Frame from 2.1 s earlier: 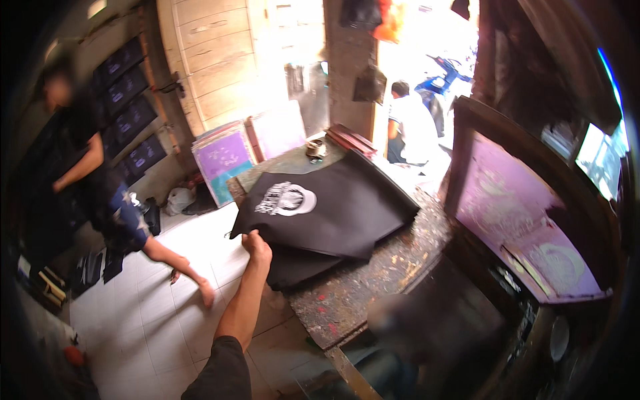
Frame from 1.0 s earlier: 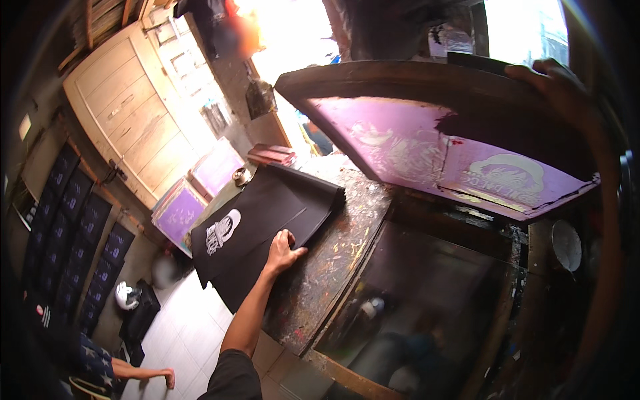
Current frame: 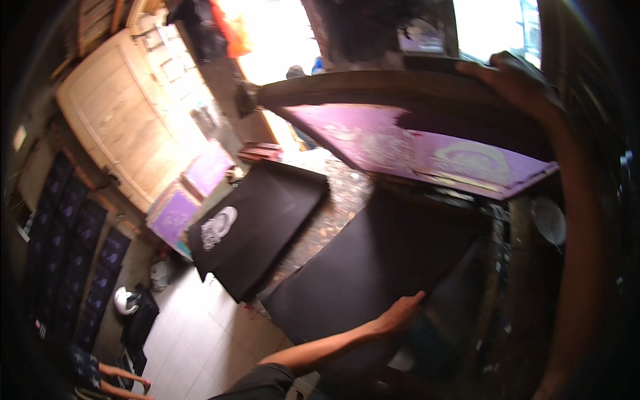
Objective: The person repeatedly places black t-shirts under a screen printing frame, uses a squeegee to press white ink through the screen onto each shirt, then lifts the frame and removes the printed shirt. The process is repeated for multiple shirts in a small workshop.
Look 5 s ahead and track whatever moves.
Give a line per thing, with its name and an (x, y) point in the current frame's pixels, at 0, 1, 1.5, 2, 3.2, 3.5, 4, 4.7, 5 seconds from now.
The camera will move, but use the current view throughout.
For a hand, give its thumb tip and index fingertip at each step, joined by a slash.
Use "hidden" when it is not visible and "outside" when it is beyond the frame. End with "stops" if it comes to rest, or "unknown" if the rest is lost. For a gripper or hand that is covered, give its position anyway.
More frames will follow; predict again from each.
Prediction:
wooden screen printing frame with purple mesh: (415, 135) (433, 155) (434, 155) (436, 156) (439, 143) (436, 146) (418, 235) (401, 267) (403, 268)
wooden-handled squeegee: (455, 65) hidden hidden hidden hidden hidden (470, 207) (447, 261) (450, 238)
black fabric sheet with white print: (370, 275) (423, 311) (429, 314) (419, 315) (431, 315) (428, 311) (412, 335) stops
left hand: (417, 307)/(422, 295) (360, 297)/(348, 279) (347, 307)/(349, 287) outside/(378, 386) (359, 355)/(366, 323) (360, 354)/(365, 322) (365, 304)/(345, 263) (352, 336)/(337, 343) (352, 338)/(340, 344)
right hand: (466, 71)/(495, 75) (447, 59)/(453, 54) unknown

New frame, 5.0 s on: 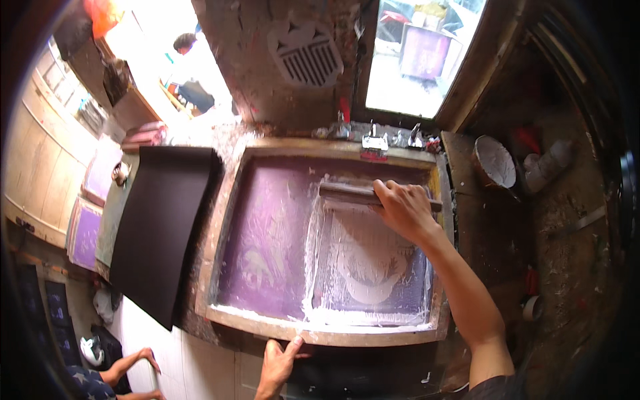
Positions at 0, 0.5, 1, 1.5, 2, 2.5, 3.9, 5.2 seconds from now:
wooden screen printing frame with purple mesh: (328, 240) (332, 236) (338, 116) (318, 91) (275, 94) (366, 123) (318, 222) (334, 244)
wooden-handled squeegee: (378, 196) (376, 315) (445, 47) (430, 12) outside hidden (345, 287) (387, 323)
black fabric sheet with white print: (368, 362) (368, 362) (361, 283) (358, 277) (133, 278) (143, 275) stops
black fabric sheet with white print: hidden hidden hidden hidden (355, 327) (380, 303) (338, 349) (338, 349)
left hand: (300, 336)/(290, 343) (288, 326)/(287, 332) (304, 187)/(304, 171) (285, 172)/(281, 164) (53, 278)/(41, 281) (297, 350)/(288, 312) (229, 314)/(231, 297) (212, 319)/(217, 312)
right hand: (381, 201)/(383, 194) (370, 328)/(379, 310) (412, 44)/(471, 67) (388, 3)/(454, 33) outside outside (345, 297)/(352, 292) (363, 333)/(398, 316)

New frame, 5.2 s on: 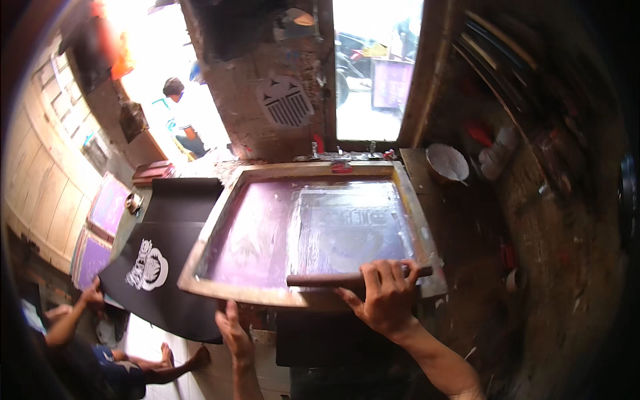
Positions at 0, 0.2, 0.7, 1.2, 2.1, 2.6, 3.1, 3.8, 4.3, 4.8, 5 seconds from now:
wooden screen printing frame with purple mesh: (315, 232) (301, 193) (314, 136) (298, 130) (300, 144) (316, 237) (317, 242) (318, 244) (318, 244) (317, 239) (321, 236)
wooden-handled squeegee: (358, 279) (360, 166) (341, 82) (352, 73) (351, 100) (358, 271) (352, 211) (347, 190) (355, 301) (348, 293) (350, 297)
black fabric sheet with white print: (335, 340) (335, 340) (349, 280) (262, 266) (175, 253) stops
black fabric sheet with white print: hidden hidden hidden (362, 255) (352, 280) (344, 343) stops
left hand: (225, 301)/(228, 302) (237, 237)/(233, 228) (299, 214)/(295, 199) (167, 240)/(164, 243) (307, 335)/(297, 298) (269, 308)/(264, 319) (267, 315)/(264, 329) (319, 193)/(312, 182) (326, 305)/(309, 300) (248, 304)/(238, 288) (247, 308)/(208, 287)
right hand: (341, 290)/(366, 272) (338, 170)/(378, 160) (331, 82)/(374, 83) (328, 70)/(371, 74) (325, 96)/(365, 103) (361, 277)/(359, 268) (353, 216)/(351, 216) (372, 195)/(380, 183) (398, 303)/(397, 297) (350, 308)/(364, 291) (345, 306)/(371, 289)

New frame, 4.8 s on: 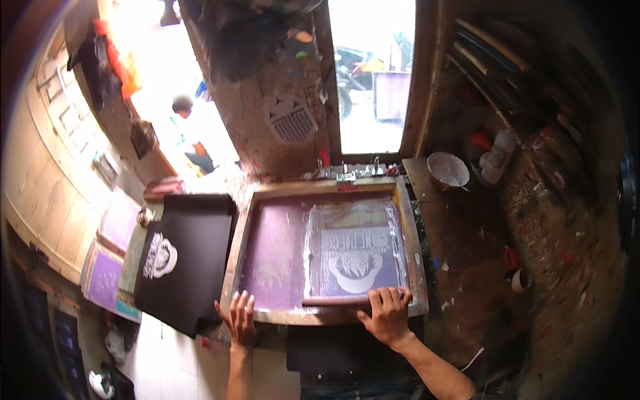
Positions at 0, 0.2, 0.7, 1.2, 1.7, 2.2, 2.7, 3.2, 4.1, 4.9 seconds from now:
wooden screen printing frame with purple mesh: (325, 250) (328, 246) (300, 160) (299, 148) (299, 150) (307, 138) (306, 140) (322, 234) (325, 256) (325, 246)
wooden-handled squeegee: (355, 299) (357, 301) (330, 113) (333, 94) (340, 89) (334, 81) (327, 81) (356, 259) (352, 207) (361, 293)
black fabric sheet with white print: (345, 348) (345, 348) (352, 288) (352, 287) (298, 287) (205, 282) (192, 293) stops
black fabric sheet with white print: hidden hidden hidden hidden (345, 252) (345, 252) (364, 279) (351, 341) stops
left hand: (260, 313)/(250, 298) (259, 316)/(222, 296) (302, 226)/(295, 211) (305, 223)/(302, 210) (207, 266)/(207, 264) (201, 280)/(182, 262) (314, 345)/(305, 311) (266, 295)/(250, 285) (277, 324)/(276, 334) (259, 313)/(262, 319)
right hand: (358, 314)/(371, 297) (352, 310)/(376, 293) (331, 110)/(372, 103) (328, 93)/(370, 93) (344, 87)/(378, 74) (328, 81)/(366, 72) (319, 76)/(363, 82) (351, 262)/(364, 243) (354, 212)/(359, 203) (353, 302)/(369, 288)

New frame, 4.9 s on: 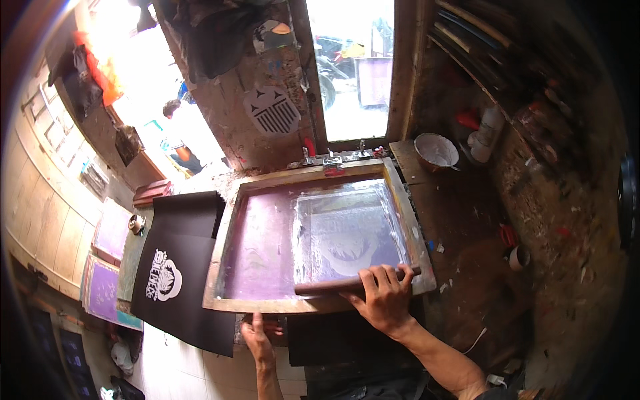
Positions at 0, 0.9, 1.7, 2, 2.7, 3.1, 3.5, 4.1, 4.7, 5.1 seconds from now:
wooden screen printing frame with purple mesh: (315, 238) (241, 126) (256, 134) (270, 115) (261, 120) (244, 130) (249, 125) (298, 227) (298, 244) (298, 244)
wooden-handled squeegee: (355, 283) (257, 54) (270, 51) (300, 34) (307, 44) (259, 57) (254, 59) (339, 247) (342, 277) (317, 195)
black fabric sheet with white print: (345, 342) (337, 269) (330, 271) (327, 282) (283, 273) (174, 296) stops
black fabric sheet with white print: hidden hidden hidden hidden hidden (323, 271) (339, 264) (350, 323) stops
left hand: (255, 312)/(259, 318) (281, 215)/(272, 202) (242, 231)/(222, 227) (258, 284)/(236, 276) (218, 274)/(215, 264) (133, 314)/(119, 309) (318, 340)/(300, 309) (259, 302)/(254, 302) (307, 288)/(298, 279) (292, 203)/(285, 195)
right hand: (347, 293)/(363, 277) (227, 60)/(258, 47) (276, 61)/(273, 48) (306, 33)/(298, 29) (300, 37)/(313, 30) (248, 64)/(280, 50) (240, 62)/(271, 56) (332, 263)/(341, 241) (370, 278)/(378, 263) (339, 200)/(348, 184)

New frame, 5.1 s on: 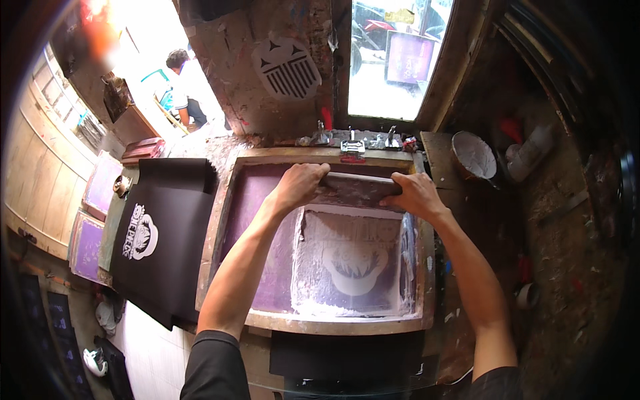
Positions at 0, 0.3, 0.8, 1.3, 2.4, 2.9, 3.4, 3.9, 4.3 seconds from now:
wooden screen printing frame with purple mesh: (320, 240) (320, 240) (320, 240) (320, 240) (289, 110) (277, 136) (284, 126) (319, 93) (296, 103)
wooden-handled squeegee: (360, 188) (358, 247) (357, 213) (354, 311) (349, 26) (372, 79) (367, 73) (392, 25) (368, 31)
black fabric sheet with white print: (345, 357) (345, 357) (345, 357) (345, 357) (345, 357) (350, 262) (347, 271) (172, 252) (150, 241)
left hand: (326, 187)/(321, 175) (321, 256)/(311, 244) (328, 218)/(317, 205) (327, 327)/(313, 302) unknown
right hand: (382, 202)/(399, 189) (392, 257)/(400, 246) (393, 222)/(397, 211) (396, 319)/(399, 312) (407, 45)/(450, 23) (423, 87)/(468, 93) (413, 73)/(461, 76) (441, 27)/(472, 23) (417, 33)/(458, 25)

